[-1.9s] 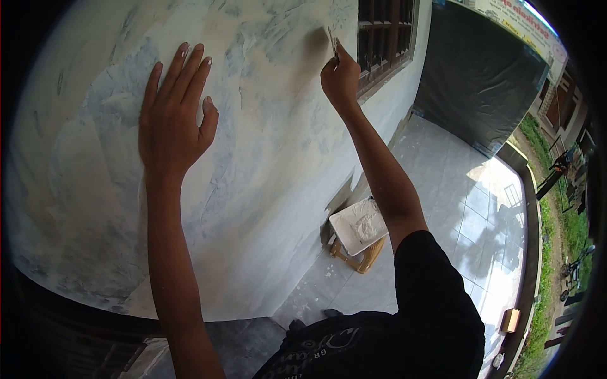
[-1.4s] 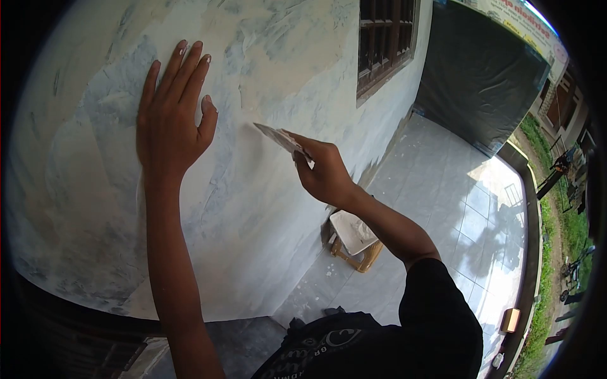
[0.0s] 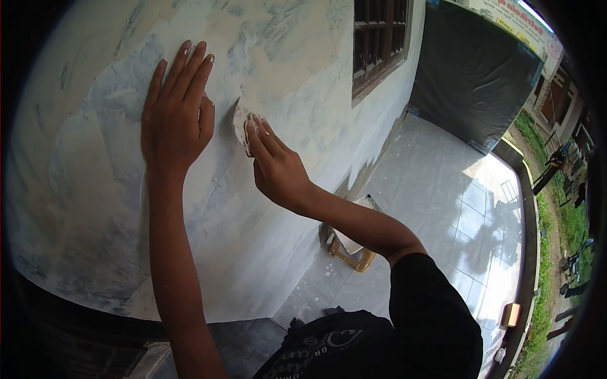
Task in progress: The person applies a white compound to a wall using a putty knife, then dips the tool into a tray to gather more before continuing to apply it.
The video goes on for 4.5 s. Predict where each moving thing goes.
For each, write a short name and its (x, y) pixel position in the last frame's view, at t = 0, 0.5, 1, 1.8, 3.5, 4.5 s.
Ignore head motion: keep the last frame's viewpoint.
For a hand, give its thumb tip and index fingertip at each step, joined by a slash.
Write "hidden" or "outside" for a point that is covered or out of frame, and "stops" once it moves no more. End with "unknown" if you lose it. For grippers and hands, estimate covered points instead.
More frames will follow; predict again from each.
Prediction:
compound-smeared putty knife: (245, 126) (320, 19) (251, 133) (264, 110) (312, 46) (268, 57)
left hand: (196, 92)/(210, 57) (189, 89)/(199, 56) (181, 90)/(199, 52) (178, 87)/(196, 51) (185, 79)/(200, 42) unknown
right hand: (263, 156)/(252, 123) (323, 31)/(322, 12) (271, 157)/(258, 122) (278, 132)/(268, 98) (317, 63)/(315, 42) (274, 83)/(272, 57)

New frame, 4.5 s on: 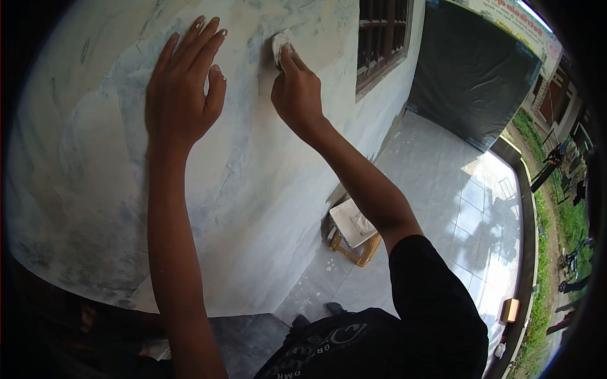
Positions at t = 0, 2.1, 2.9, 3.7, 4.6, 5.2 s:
compound-smeared putty knife: (282, 49) (316, 50) (285, 50) (273, 72) (249, 136) (248, 84)
right hand: (287, 74)/(286, 50) (316, 62)/(316, 45) (290, 67)/(289, 45) (278, 99)/(277, 69) (267, 150)/(256, 120) (262, 113)/(257, 81)

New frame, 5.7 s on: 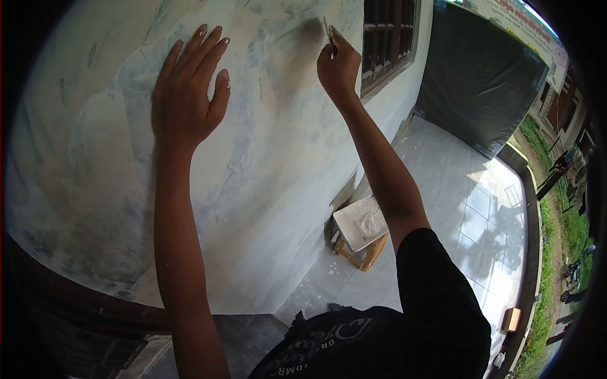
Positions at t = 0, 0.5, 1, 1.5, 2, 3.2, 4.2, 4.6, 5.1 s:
compound-smeared putty knife: (329, 35) (311, 102) (294, 131) (358, 176) (378, 195) (397, 210) (378, 215) (370, 219) (371, 226)
left hand: (214, 70)/(226, 40) (217, 71)/(225, 41) (214, 83)/(219, 47) (297, 196)/(279, 166) (347, 215)/(328, 200) (364, 222)/(351, 219) (370, 224)/(360, 225) (364, 227)/(354, 229) (366, 229)/(356, 231)
right hand: (326, 48)/(327, 30) (316, 121)/(313, 95) (308, 151)/(302, 124) (366, 183)/(363, 169) (385, 200)/(380, 191) (401, 211)/(396, 209) (381, 213)/(380, 212) (373, 219)/(373, 218) (373, 224)/(373, 225)

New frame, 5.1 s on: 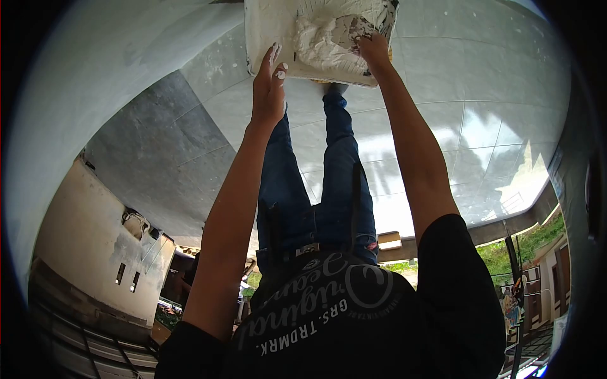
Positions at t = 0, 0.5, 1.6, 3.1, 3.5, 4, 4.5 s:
compound-smeared putty knife: (353, 33) (345, 23) (322, 37) (316, 40) (360, 22) (365, 47) (365, 50)
right hand: (357, 36)/(360, 36) (349, 29)/(354, 24) (335, 44)/(328, 31) (325, 45)/(323, 39) (362, 24)/(365, 20) (367, 54)/(367, 57) (365, 57)/(366, 51)

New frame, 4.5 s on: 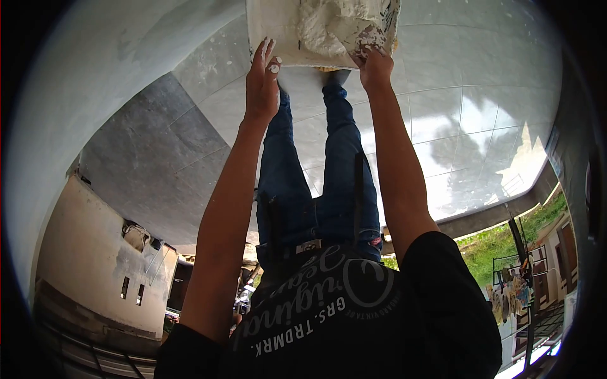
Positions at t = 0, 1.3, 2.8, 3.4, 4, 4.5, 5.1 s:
compound-smeared putty knife: (363, 39) (419, 47) (81, 374) hidden hidden hidden hidden
right hand: (365, 46)/(365, 40) (417, 88)/(426, 48) (113, 368)/(86, 376) unknown

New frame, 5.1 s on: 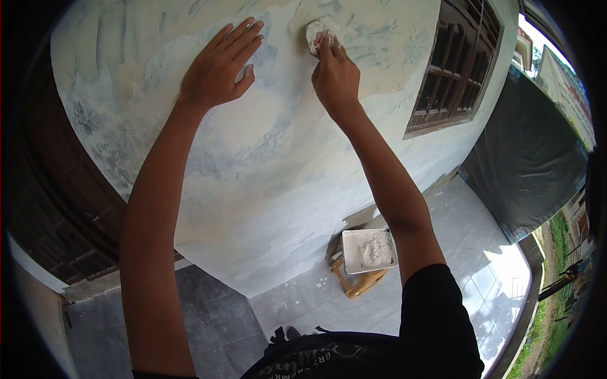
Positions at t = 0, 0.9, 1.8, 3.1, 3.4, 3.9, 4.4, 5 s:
compound-smeared putty knife: (322, 37) (288, 117) (350, 52) (297, 79) (330, 69) (287, 122) (266, 146) (263, 145)
right hand: (325, 62)/(326, 37) (310, 131)/(302, 106) (346, 74)/(350, 53) (308, 100)/(305, 75) (335, 91)/(333, 73) (307, 139)/(302, 117) (287, 156)/(282, 133) (285, 160)/(281, 136)

